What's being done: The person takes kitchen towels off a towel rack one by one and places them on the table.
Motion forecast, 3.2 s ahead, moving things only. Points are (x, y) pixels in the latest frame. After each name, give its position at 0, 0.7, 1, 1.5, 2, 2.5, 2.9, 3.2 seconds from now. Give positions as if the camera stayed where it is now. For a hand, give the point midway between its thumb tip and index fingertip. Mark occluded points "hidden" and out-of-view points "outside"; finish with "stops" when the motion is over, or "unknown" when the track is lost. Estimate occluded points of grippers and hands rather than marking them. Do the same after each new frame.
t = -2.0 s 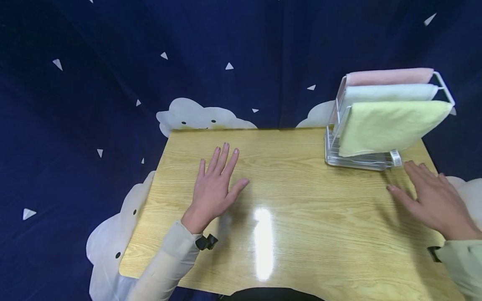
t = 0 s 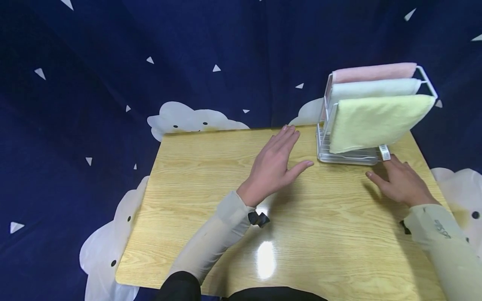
left hand: (307, 147) (323, 137) (331, 132) (344, 120) (360, 113) (374, 101) (382, 97) (384, 96)

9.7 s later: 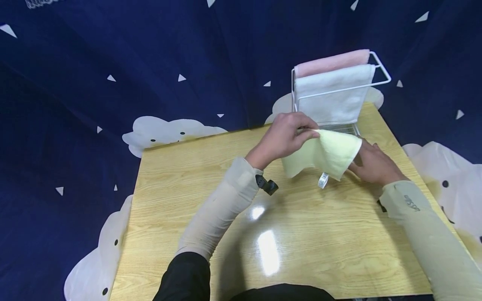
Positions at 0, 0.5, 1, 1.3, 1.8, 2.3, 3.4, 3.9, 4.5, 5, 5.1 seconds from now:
yellow towel: (324, 152) (318, 156) (318, 155) (318, 156) (319, 161) (325, 170) (319, 183) (317, 189) stops
left hand: (321, 133) (316, 139) (319, 139) (319, 141) (319, 149) (323, 163) (329, 199) (328, 211) (325, 219) stops

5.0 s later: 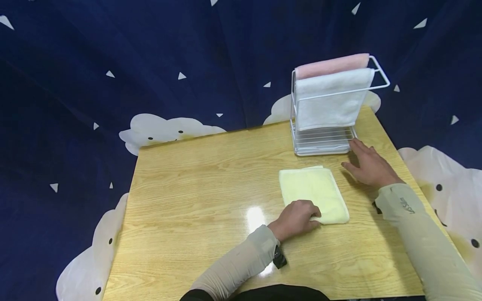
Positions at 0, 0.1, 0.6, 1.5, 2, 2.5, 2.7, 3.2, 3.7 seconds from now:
left hand: (322, 221) (322, 221) (324, 214) (326, 158) (332, 131) (335, 106) (336, 101) (335, 85) unknown

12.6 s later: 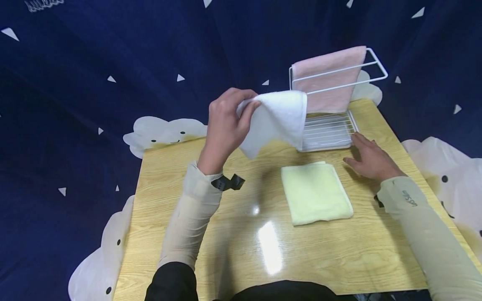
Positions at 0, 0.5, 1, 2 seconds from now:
white towel: (274, 119) (272, 138) (264, 149) (254, 160)
left hand: (260, 98) (258, 119) (252, 133) (247, 147)

